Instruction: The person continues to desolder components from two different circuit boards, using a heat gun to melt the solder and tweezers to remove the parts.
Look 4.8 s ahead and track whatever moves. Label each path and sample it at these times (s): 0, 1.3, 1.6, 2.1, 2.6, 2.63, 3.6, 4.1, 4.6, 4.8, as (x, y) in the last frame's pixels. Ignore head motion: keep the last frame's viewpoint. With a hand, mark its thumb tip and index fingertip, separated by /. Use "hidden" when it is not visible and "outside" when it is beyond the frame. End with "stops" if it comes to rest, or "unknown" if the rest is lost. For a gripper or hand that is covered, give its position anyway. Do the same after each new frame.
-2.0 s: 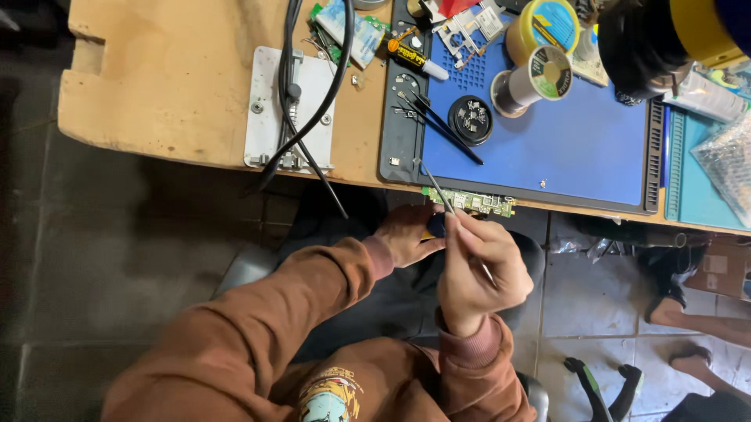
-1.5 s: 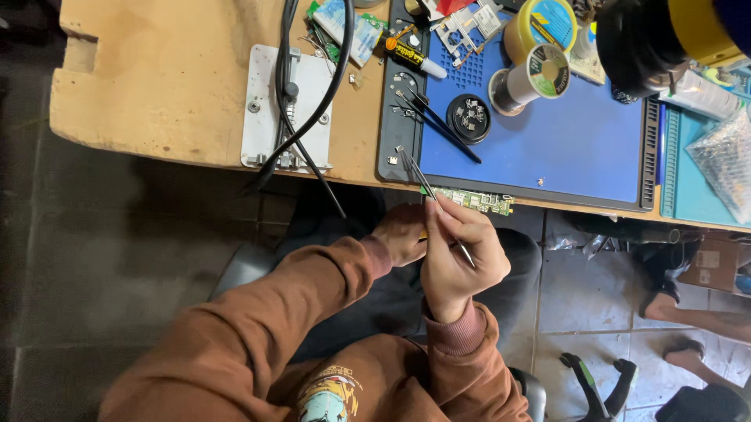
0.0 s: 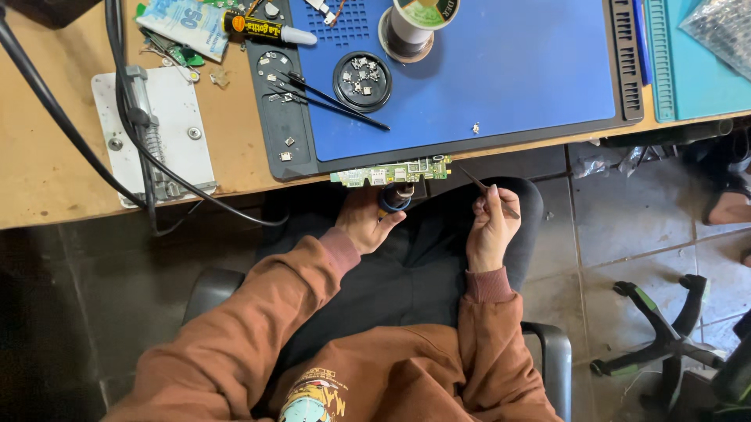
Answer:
silver tweezers: (487, 190) (472, 216) (465, 210) (464, 209) (458, 211) (458, 211) (469, 210) (463, 212) stops
left hand: (408, 218)/(391, 207) (406, 227)/(392, 203) (406, 227)/(393, 206) (407, 228)/(394, 200) (407, 228)/(392, 204) (407, 228)/(392, 205) (404, 224)/(389, 207) (404, 222)/(389, 209) (405, 225)/(393, 192) (406, 224)/(394, 191)
right hand: (495, 193)/(499, 198) (492, 236)/(516, 254) (482, 227)/(508, 247) (480, 225)/(506, 245) (473, 225)/(500, 246) (474, 225)/(501, 246) (486, 226)/(508, 249) (475, 225)/(500, 247) (471, 223)/(496, 246) (468, 224)/(496, 246)

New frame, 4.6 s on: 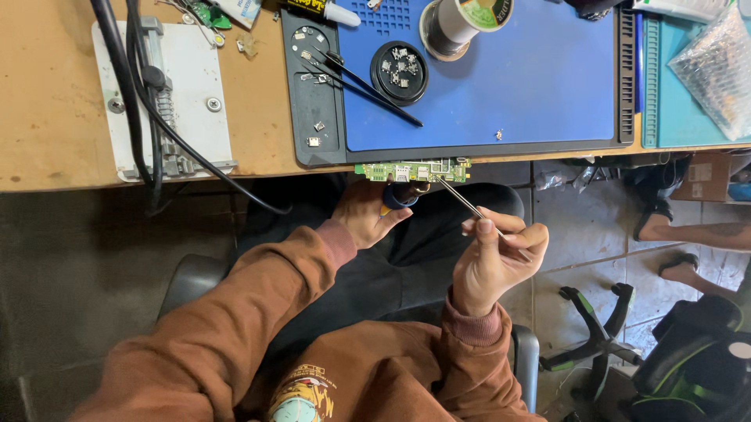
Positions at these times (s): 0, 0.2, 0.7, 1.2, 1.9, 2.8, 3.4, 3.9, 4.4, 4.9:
blue and yellow heat gun: (399, 196) (399, 196) (399, 195) (401, 194) (429, 281) hidden hidden outside outside outside
silver tweezers: (475, 211) (474, 211) (473, 212) (520, 217) (497, 219) (486, 209) hidden hidden (480, 217) (477, 218)
left hand: (410, 221)/(397, 188) (412, 221)/(397, 186) (412, 220)/(395, 195) (415, 221)/(403, 187) (481, 411)/(472, 300) unknown
right hand: (486, 225)/(509, 249) (484, 225)/(508, 249) (485, 227)/(507, 253) (531, 229)/(540, 244) (511, 217)/(509, 220) (496, 199)/(494, 200) unknown

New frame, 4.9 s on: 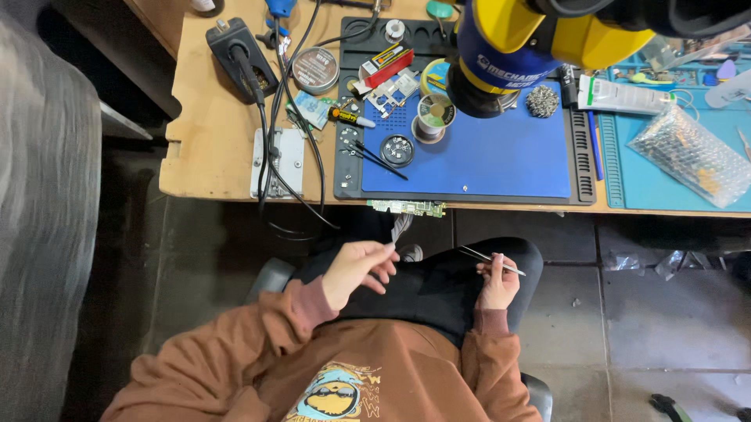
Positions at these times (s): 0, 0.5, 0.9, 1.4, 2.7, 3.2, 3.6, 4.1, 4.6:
silver tweezers: (493, 260) (491, 259) (490, 259) (489, 259) (485, 262) (484, 259) (453, 276) (405, 246) (415, 240)
large green circuit board: (406, 207) (405, 210) (403, 209) (408, 212) (212, 170) stops
left hand: (394, 254)/(397, 263) (385, 210)/(391, 221) (380, 211)/(386, 222) (383, 223)/(383, 231) (197, 206)/(208, 205) (354, 294)/(352, 298) (422, 271)/(422, 259) (432, 248)/(439, 270) (425, 253)/(431, 264)
right hand: (503, 257)/(498, 257) (502, 256)/(497, 257) (501, 255)/(496, 257) (500, 255)/(495, 257) (498, 254)/(493, 256) (490, 258)/(489, 260) (461, 277)/(454, 283) (411, 291)/(403, 279) (452, 279)/(453, 270)

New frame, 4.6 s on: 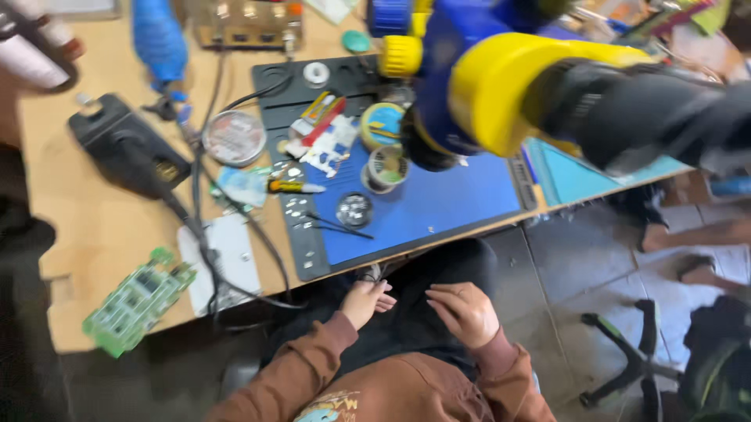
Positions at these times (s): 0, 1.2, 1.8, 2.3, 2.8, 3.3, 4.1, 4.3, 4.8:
silver tweezers: (378, 274) (484, 184) (598, 209) stops
bubble wrap pouch: hidden (634, 158) (615, 249) (605, 255) (607, 265) (611, 270) (665, 311) (668, 311) (658, 301)
left hand: (390, 282)/(397, 287) (464, 195)/(462, 192) (574, 259)/(616, 298) (569, 256)/(612, 307) (570, 267)/(611, 319) (587, 276)/(614, 321) (625, 336)/(632, 301) (636, 335)/(655, 310) (632, 330)/(634, 287)
right hand: (432, 308)/(429, 299) (665, 157)/(683, 169) (679, 260)/(714, 215) (626, 270)/(639, 233) (641, 287)/(645, 250) (646, 293)/(647, 251) (648, 360)/(651, 294) (647, 362)/(647, 294) (646, 351)/(633, 278)

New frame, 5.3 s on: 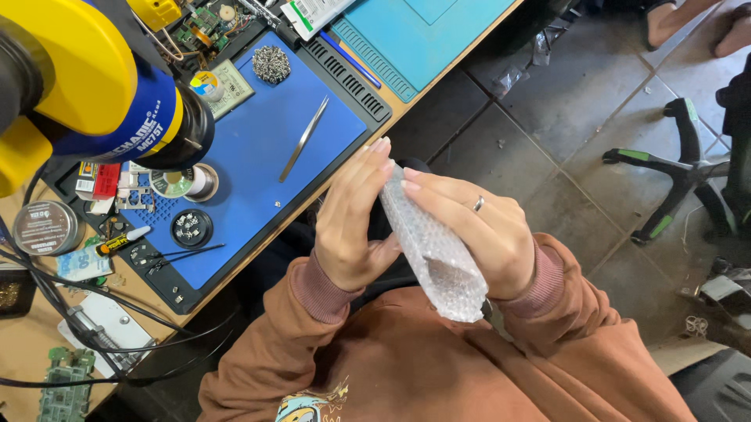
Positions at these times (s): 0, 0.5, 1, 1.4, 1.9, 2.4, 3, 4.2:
bubble wrap pouch: (428, 240) (405, 232) (412, 215) (390, 221) (392, 226) (404, 223) (365, 158) (370, 156)
small yellow-taped circuit board: hidden hidden hidden (453, 307) (557, 320) hidden hidden hidden
left hand: (412, 233)/(389, 172) (404, 220)/(370, 169) (390, 206)/(371, 181) (368, 202)/(340, 171) (383, 221)/(344, 169) (401, 212)/(359, 168) (322, 204)/(403, 178) (325, 200)/(409, 175)
right hand: (425, 221)/(412, 195) (491, 354)/(517, 276) (471, 247)/(485, 269) (552, 355)/(473, 324) (616, 346)/(598, 334) (481, 309)/(496, 268) (495, 255)/(495, 222) (487, 243)/(489, 218)

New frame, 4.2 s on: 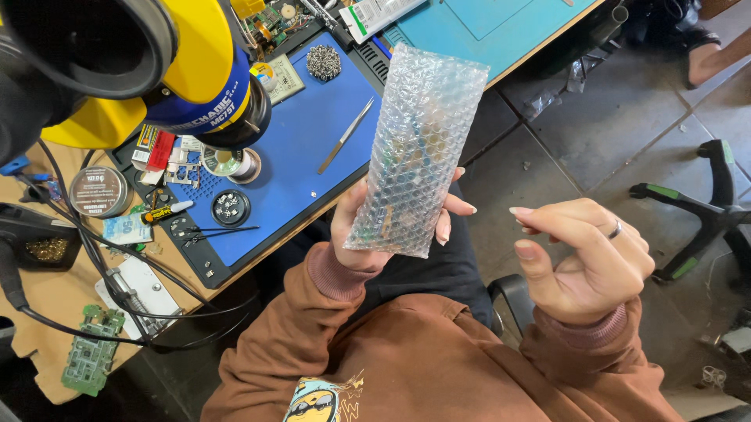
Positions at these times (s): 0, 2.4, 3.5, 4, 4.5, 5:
bubble wrap pouch: (417, 152) outside hidden hidden hidden hidden
left hand: (369, 188)/(450, 175) outside unknown
right hand: (528, 244)/(529, 223) (461, 243)/(452, 224) unknown

